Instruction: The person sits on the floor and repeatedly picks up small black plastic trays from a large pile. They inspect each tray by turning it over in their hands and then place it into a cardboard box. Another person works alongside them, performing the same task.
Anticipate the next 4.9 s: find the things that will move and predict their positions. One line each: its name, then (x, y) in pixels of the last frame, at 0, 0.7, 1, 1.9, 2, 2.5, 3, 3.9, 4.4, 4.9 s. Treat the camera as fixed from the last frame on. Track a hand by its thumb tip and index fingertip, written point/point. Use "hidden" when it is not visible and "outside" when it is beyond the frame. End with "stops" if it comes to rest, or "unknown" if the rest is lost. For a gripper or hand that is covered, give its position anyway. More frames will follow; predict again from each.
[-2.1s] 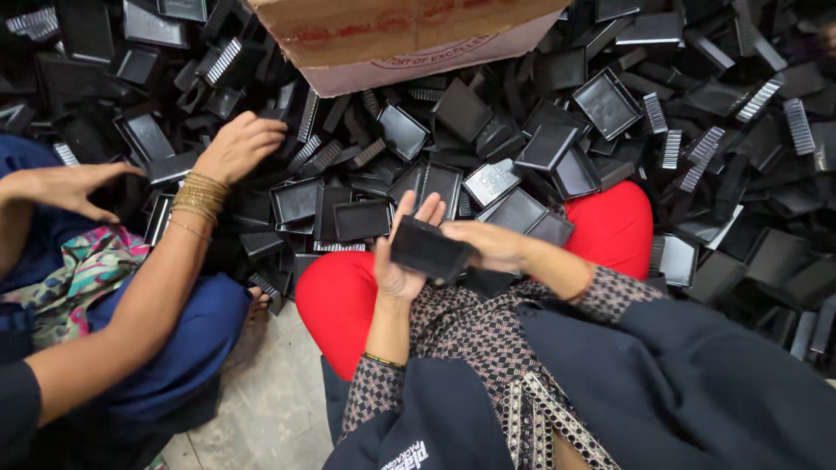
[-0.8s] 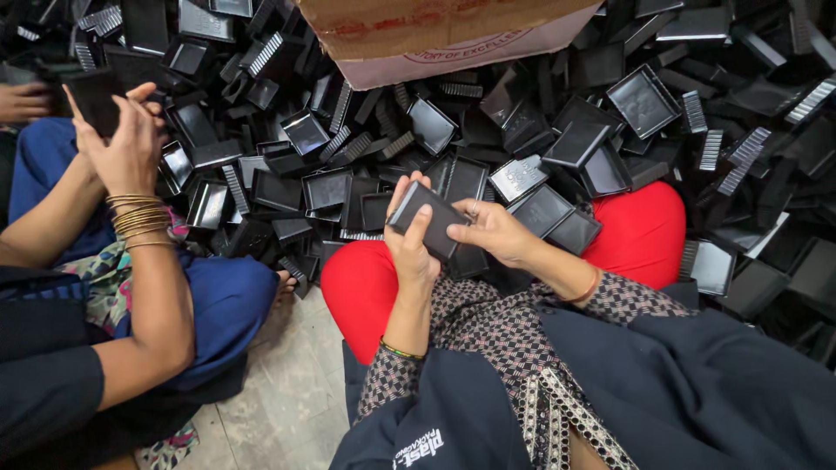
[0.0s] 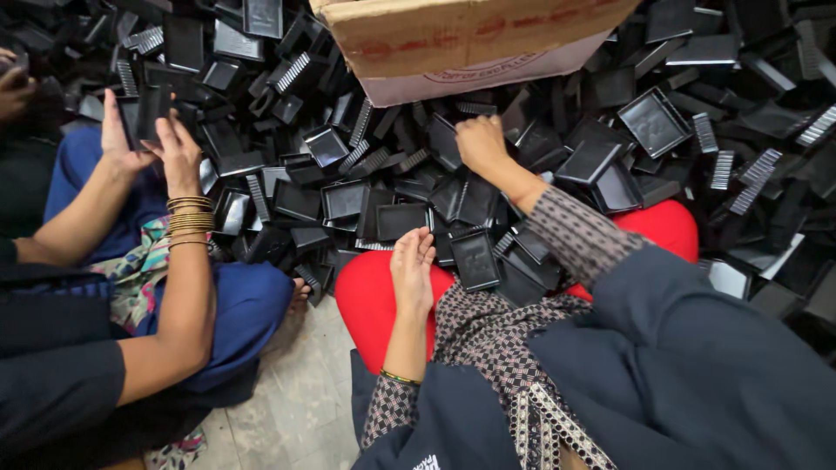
black plastic tray: (447, 141) (428, 277) (450, 269) (447, 253) (456, 249) hidden hidden hidden hidden hidden
black plastic tray: (478, 201) (452, 198) (449, 225) (452, 249) (458, 243) hidden hidden hidden hidden hidden
black plastic tray: (401, 221) (401, 221) (401, 221) (401, 221) (401, 221) (407, 222) (377, 216) (437, 239) (458, 254) hidden
black plastic tray: hidden hidden (458, 193) (458, 193) (458, 193) (458, 193) (447, 205) (451, 230) (463, 249) hidden
left hand: (410, 237)/(415, 232) (409, 240)/(418, 236) (435, 224)/(443, 214) (396, 224)/(432, 218) (407, 225)/(432, 230) (400, 216)/(392, 194) (386, 218)/(366, 191) (399, 209)/(425, 190) (412, 219)/(426, 226) (414, 204)/(441, 204)
right hand: (454, 134)/(459, 131) (459, 208)/(459, 201) (476, 225)/(472, 213) (474, 285)/(472, 241) (476, 282)/(477, 247) (512, 62)/(519, 61) (447, 201)/(449, 180) (455, 257)/(452, 221) (475, 271)/(481, 244) unknown

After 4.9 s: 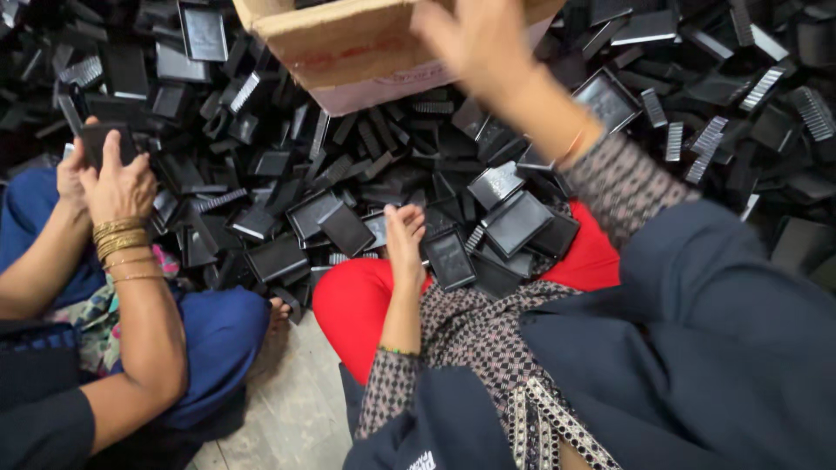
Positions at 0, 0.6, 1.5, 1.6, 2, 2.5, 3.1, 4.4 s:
black plastic tray: hidden (386, 224) (432, 237) (426, 227) (429, 233) hidden hidden hidden
black plastic tray: hidden hidden (446, 198) (436, 211) (432, 227) hidden hidden hidden
black plastic tray: hidden hidden hidden hidden hidden hidden (427, 204) (391, 269)
left hand: (385, 208)/(413, 204) (424, 229)/(368, 203) (395, 201)/(419, 180) (384, 202)/(405, 177) (371, 209)/(406, 203) (352, 212)/(376, 199) (407, 213)/(438, 210) (366, 242)/(368, 239)

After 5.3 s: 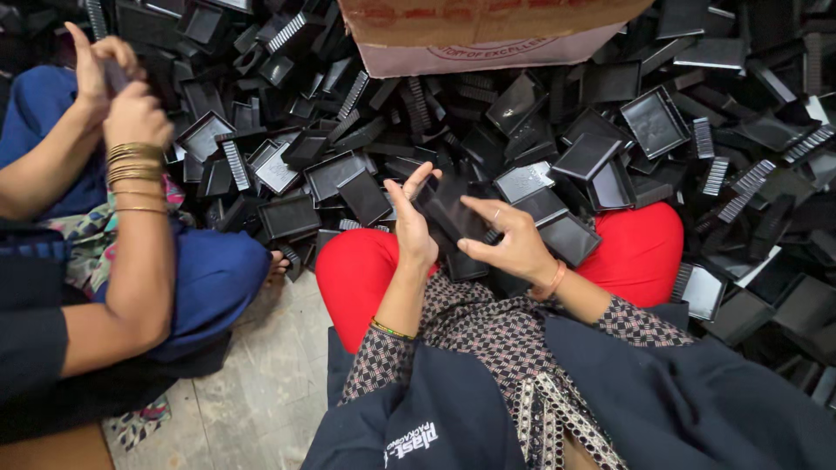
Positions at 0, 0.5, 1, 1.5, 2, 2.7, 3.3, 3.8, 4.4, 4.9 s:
black plastic tray: hidden hidden hidden (511, 146) (510, 145) (384, 260) (455, 218) (443, 221) hidden hidden
black plastic tray: hidden hidden hidden hidden hidden (374, 189) (472, 211) (448, 217) hidden hidden
left hand: (391, 185)/(432, 168) (455, 209)/(435, 168) (405, 198)/(409, 186) (426, 204)/(425, 196) (434, 218)/(419, 197) (361, 220)/(368, 218) (412, 175)/(454, 166) (449, 206)/(430, 169) (388, 210)/(397, 202) (413, 204)/(425, 190)
right hand: (464, 243)/(466, 195) (473, 233)/(466, 197) (522, 24)/(527, 9) (512, 156)/(520, 129) (501, 169)/(508, 143) (404, 190)/(399, 173) (476, 241)/(480, 197) (467, 233)/(459, 205) (469, 83)/(491, 75) (439, 261)/(447, 250)

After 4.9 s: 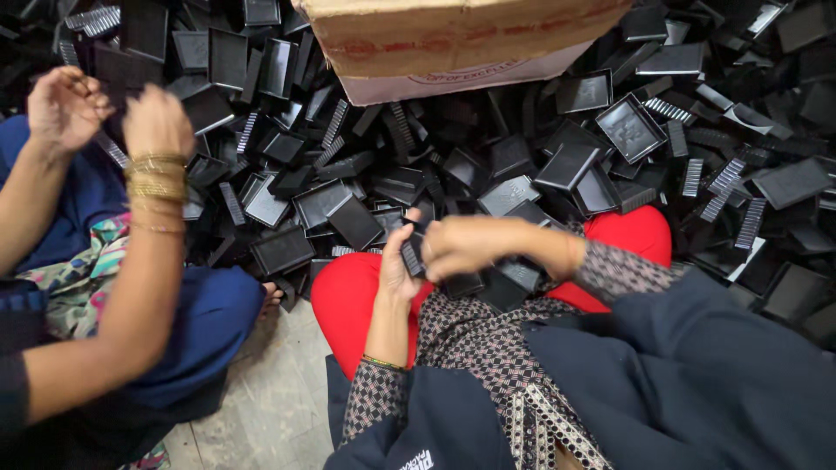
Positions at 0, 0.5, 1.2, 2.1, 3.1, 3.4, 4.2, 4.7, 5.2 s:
black plastic tray: (414, 252) (403, 275) (425, 233) hidden hidden hidden hidden hidden hidden
black plastic tray: hidden (425, 145) (439, 226) hidden hidden hidden hidden hidden hidden
black plastic tray: (354, 222) (354, 222) (354, 222) (346, 212) (372, 283) (404, 277) (419, 235) (426, 241) hidden
black plastic tray: (465, 280) (465, 280) (465, 280) (465, 280) (465, 280) (484, 304) hidden hidden hidden
black plastic tray: hidden hidden hidden hidden (429, 245) (453, 244) (427, 228) (429, 236) hidden
left hand: (404, 225)/(414, 210) (383, 240)/(389, 231) (381, 209)/(411, 185) (368, 197)/(303, 196) (334, 250)/(353, 247) (370, 240)/(389, 238) (371, 212)/(407, 191) (364, 215)/(403, 213) (366, 205)/(369, 187)
right hand: (434, 281)/(441, 269) (431, 162)/(426, 144) (442, 256)/(444, 218) (423, 43)/(430, 37) (451, 284)/(448, 258) (477, 238)/(468, 228) (428, 264)/(426, 221) (447, 273)/(441, 231) (441, 104)/(465, 70)

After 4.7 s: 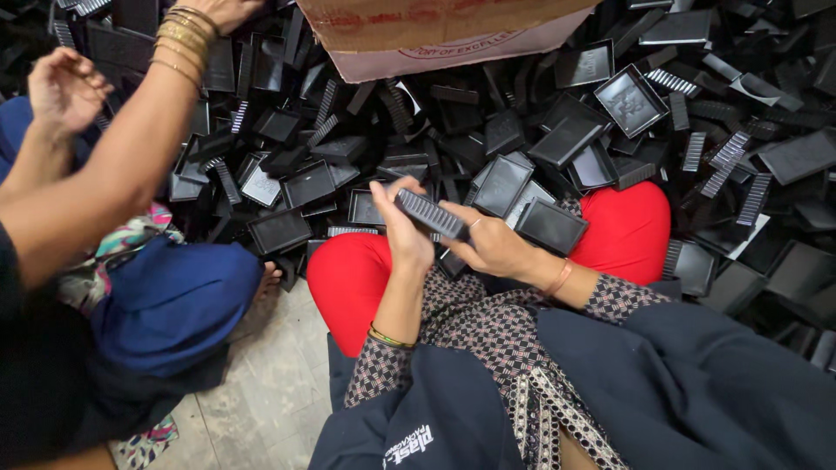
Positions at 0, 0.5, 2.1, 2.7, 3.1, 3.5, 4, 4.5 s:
black plastic tray: hidden hidden hidden hidden hidden (442, 188) (416, 242) (456, 213)
black plastic tray: hidden hidden hidden hidden hidden hidden (407, 103) (468, 206)
left hand: (366, 189)/(406, 188) (368, 179)/(372, 162) (390, 197)/(421, 175) (425, 214)/(396, 167) (392, 202)/(393, 190) (399, 203)/(431, 201) (393, 212)/(403, 206) (418, 181)/(442, 164)
right hand: (450, 249)/(444, 205) (444, 69)/(469, 32) (445, 240)/(451, 204) (449, 226)/(438, 189) (458, 42)/(462, 34) (473, 214)/(473, 207) (418, 109)/(420, 102) (473, 240)/(476, 208)

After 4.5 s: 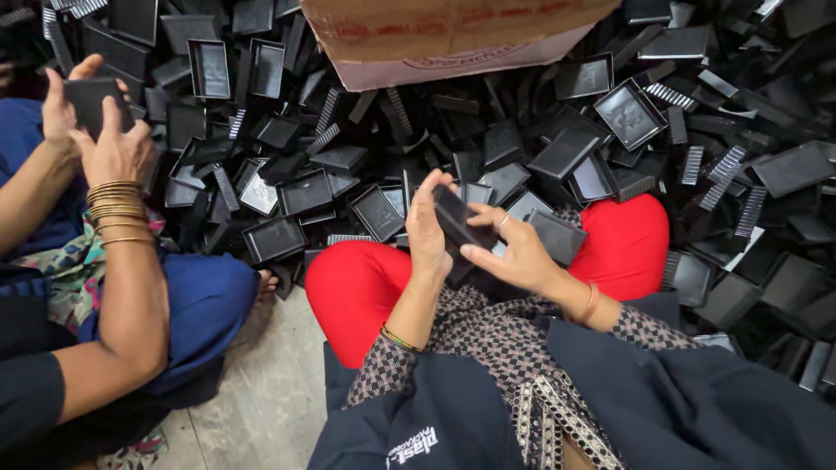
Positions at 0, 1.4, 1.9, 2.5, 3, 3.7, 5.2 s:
black plastic tray: hidden (440, 201) (395, 249) (418, 238) (423, 244) hidden hidden
black plastic tray: hidden hidden (463, 198) (430, 232) (426, 238) hidden hidden
black plastic tray: hidden hidden hidden hidden hidden (468, 167) (441, 224)
left hand: (412, 191)/(437, 174) (393, 195)/(378, 175) (393, 234)/(373, 218) (368, 224)/(399, 197) (425, 227)/(396, 188) (377, 216)/(381, 208) (377, 202)/(410, 169)

